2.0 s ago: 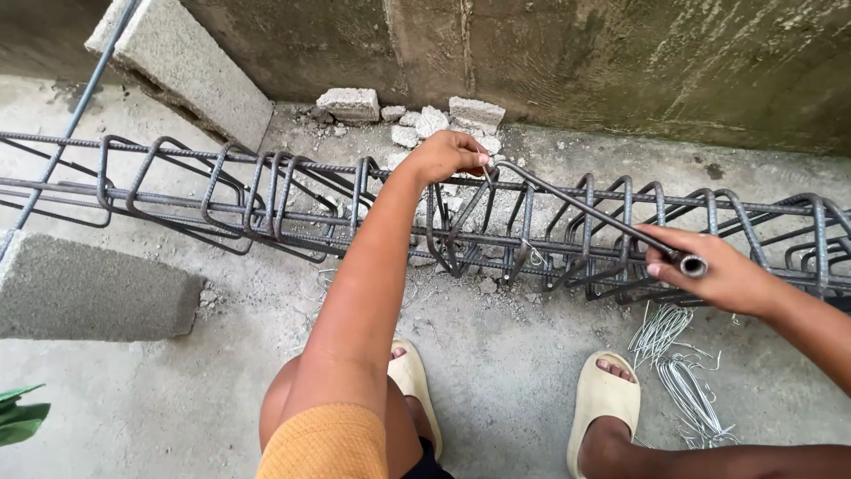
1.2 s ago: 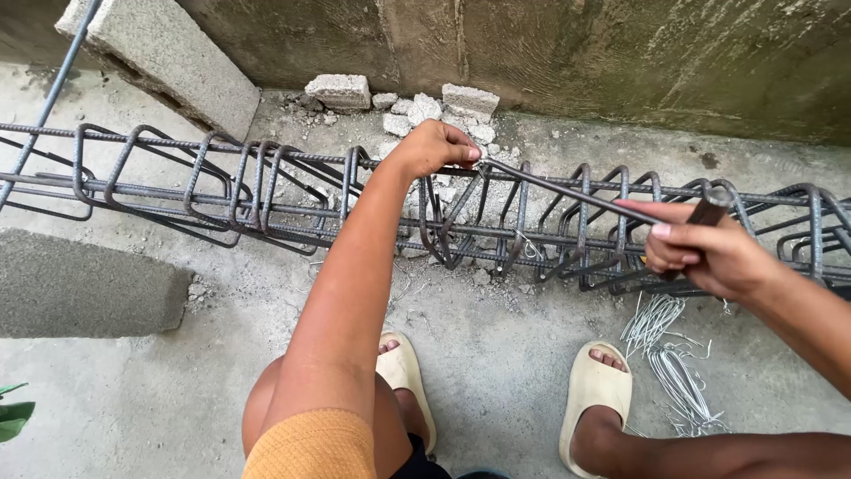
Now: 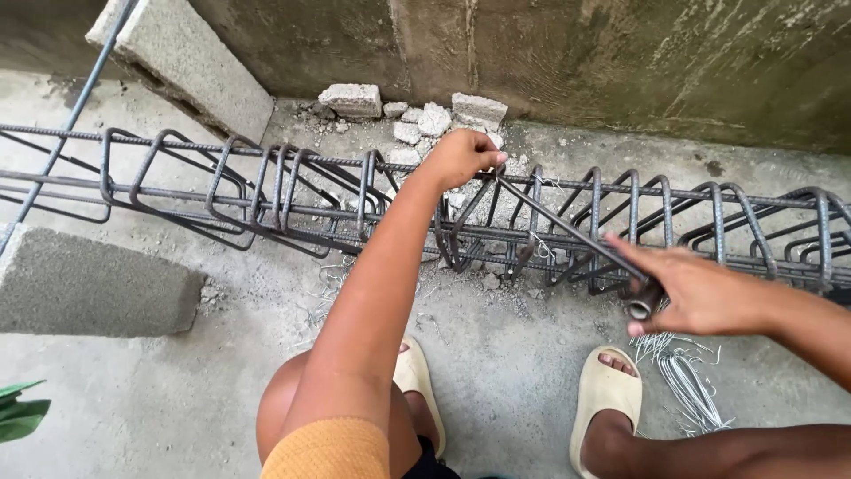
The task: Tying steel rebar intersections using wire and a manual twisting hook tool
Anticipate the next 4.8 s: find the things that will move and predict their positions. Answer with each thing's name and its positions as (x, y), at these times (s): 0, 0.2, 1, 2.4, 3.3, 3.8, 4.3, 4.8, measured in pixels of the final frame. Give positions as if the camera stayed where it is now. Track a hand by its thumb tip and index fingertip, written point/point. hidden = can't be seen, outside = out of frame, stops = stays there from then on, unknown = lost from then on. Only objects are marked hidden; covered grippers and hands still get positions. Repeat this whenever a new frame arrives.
T-handled steel twisting hook: (585, 239) (565, 247) (604, 202) (619, 167) (603, 120) (616, 143) (566, 204) (574, 198)
rectangular rebar stirrup: (476, 209) (476, 209) (476, 209) (476, 209) (476, 209) (476, 209) (476, 209) (492, 201)
left hand: (501, 157)/(495, 159) (504, 157)/(499, 159) (497, 154)/(491, 162) (497, 153)/(490, 162) (501, 160)/(493, 165) (502, 148)/(494, 155) (492, 138)/(482, 144) (485, 202)/(478, 202)
right hand: (636, 322)/(608, 232) (616, 302)/(608, 298) (671, 231)/(669, 213) (708, 177)/(692, 153) (692, 85)/(663, 79) (738, 134)/(699, 112) (662, 266)/(593, 222) (671, 253)/(615, 217)

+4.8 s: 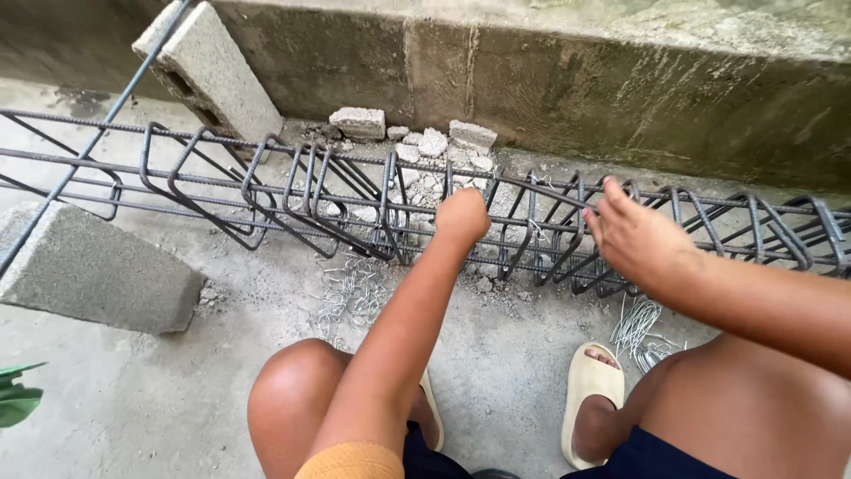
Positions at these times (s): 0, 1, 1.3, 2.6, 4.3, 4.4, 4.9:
T-handled steel twisting hook: (558, 196) (558, 205) (562, 213) hidden hidden hidden (511, 157)
left hand: (477, 210)/(470, 212) (467, 217)/(480, 233) (481, 220)/(489, 231) (487, 224)/(505, 230) (475, 255)/(490, 264) stops
right hand: (635, 235)/(591, 210) (626, 253)/(594, 231) (644, 265)/(598, 243) (483, 233)/(458, 234) unknown

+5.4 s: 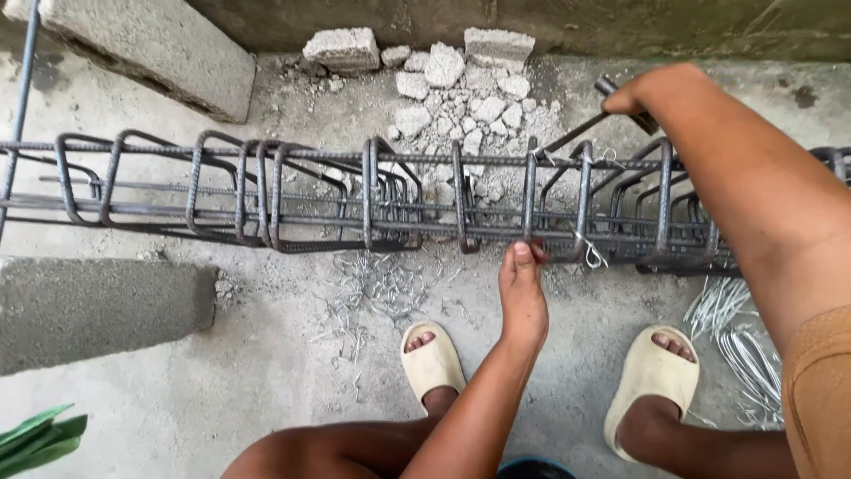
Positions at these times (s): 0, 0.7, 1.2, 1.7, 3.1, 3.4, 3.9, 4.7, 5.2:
T-handled steel twisting hook: (582, 129) (585, 139) (581, 138) (580, 133) outside outside (724, 463) (684, 208) (661, 168)
rectangular rebar stirrup: (529, 197) (533, 203) (532, 203) (531, 200) (537, 193) (533, 192) (538, 258) (556, 213) (546, 201)
left hand: (517, 248)/(540, 258) (522, 250)/(544, 261) (521, 248)/(543, 259) (520, 248)/(541, 262) (529, 228)/(546, 247) (528, 223)/(534, 230) (772, 424)/(754, 431) (582, 220)/(582, 243) (541, 217)/(551, 225)
right hand: (617, 108)/(638, 119) (611, 117)/(639, 120) (602, 117)/(633, 121) (600, 107)/(632, 120) outside outside (759, 337)/(784, 331) (696, 313)/(674, 300) (657, 273)/(633, 258)

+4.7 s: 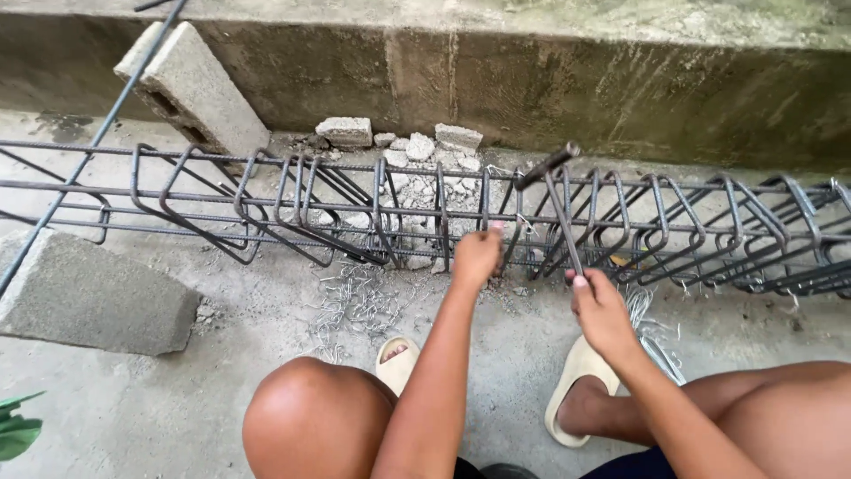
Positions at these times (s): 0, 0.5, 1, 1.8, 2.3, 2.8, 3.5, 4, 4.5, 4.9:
T-handled steel twisting hook: (561, 216) (543, 187) (529, 208) (557, 192) (572, 195) (593, 254) (596, 398) (619, 345) (631, 423) outside
rectangular rebar stirrup: (485, 206) (479, 208) (476, 209) (475, 210) (477, 209) (482, 228) stops
left hand: (503, 227)/(506, 250) (478, 235)/(485, 247) (474, 236)/(482, 249) (474, 239)/(483, 253) (475, 238)/(484, 254) (455, 257)/(463, 266) (656, 434)/(631, 422) (602, 300)/(603, 353) (603, 376)/(617, 383) (602, 380)/(613, 367)
right hand: (580, 283)/(567, 281) (551, 253)/(537, 248) (551, 257)/(539, 255) (569, 255)/(555, 252) (591, 260)/(578, 257) (657, 322)/(657, 337) (655, 413)/(669, 401) (705, 418)/(687, 396) (713, 440)/(700, 442) outside/(762, 476)

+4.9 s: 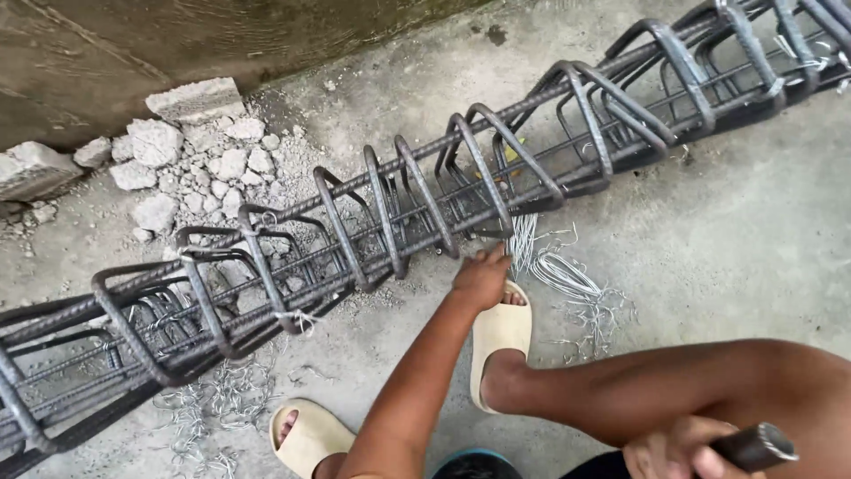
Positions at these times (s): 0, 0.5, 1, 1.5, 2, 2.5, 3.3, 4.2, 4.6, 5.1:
T-handled steel twisting hook: (738, 452) (708, 418) (665, 427) (630, 426) (627, 429) (613, 478) outside (330, 401) (343, 398) (391, 455)
thin tie wire: hidden (492, 259) (458, 263) (456, 264) (456, 278) (434, 310) (240, 276) (287, 360) (290, 365) (353, 443)
left hand: (502, 284)/(508, 264) (485, 257)/(480, 256) (454, 279)/(441, 268) (451, 275)/(444, 269) (453, 287)/(447, 276) (426, 317)/(431, 312) (240, 295)/(225, 274) (252, 418)/(284, 342) (281, 459)/(253, 378) outside
right hand: (680, 455)/(659, 459) (688, 415)/(678, 437) (650, 424)/(647, 447) (625, 419)/(620, 436) (619, 420)/(620, 436) (606, 457)/(611, 476) (569, 475)/outside (314, 375)/(310, 309) (378, 394)/(327, 331) (418, 462)/(395, 416)

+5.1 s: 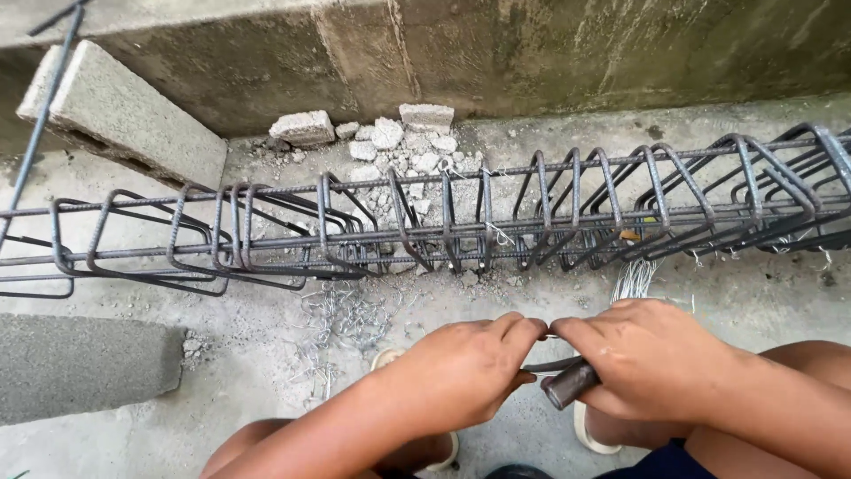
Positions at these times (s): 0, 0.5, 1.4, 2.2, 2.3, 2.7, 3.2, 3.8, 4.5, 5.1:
T-handled steel twisting hook: (558, 369) (583, 408) (564, 438) hidden hidden hidden (579, 435) (578, 446) (585, 427) (587, 402)
thin tie wire: (549, 335) (556, 419) hidden hidden hidden hidden hidden hidden (573, 381) (551, 357)
left hand: (526, 373)/(528, 333) (538, 418)/(541, 360) (530, 416)/(551, 383) (536, 404)/(508, 375) (517, 387)/(506, 372) (514, 384)/(504, 380) (545, 425)/(517, 393) (562, 421)/(541, 413) (555, 400)/(538, 390) (543, 362)/(514, 354)
right hand: (577, 382)/(574, 338) (606, 432)/(584, 398) (581, 429)/(596, 418) (583, 431)/(592, 417) (585, 430)/(592, 420) (590, 430)/(594, 418) (590, 435)/(596, 418) (598, 435)/(607, 418) (611, 427)/(612, 400) (615, 388)/(588, 353)

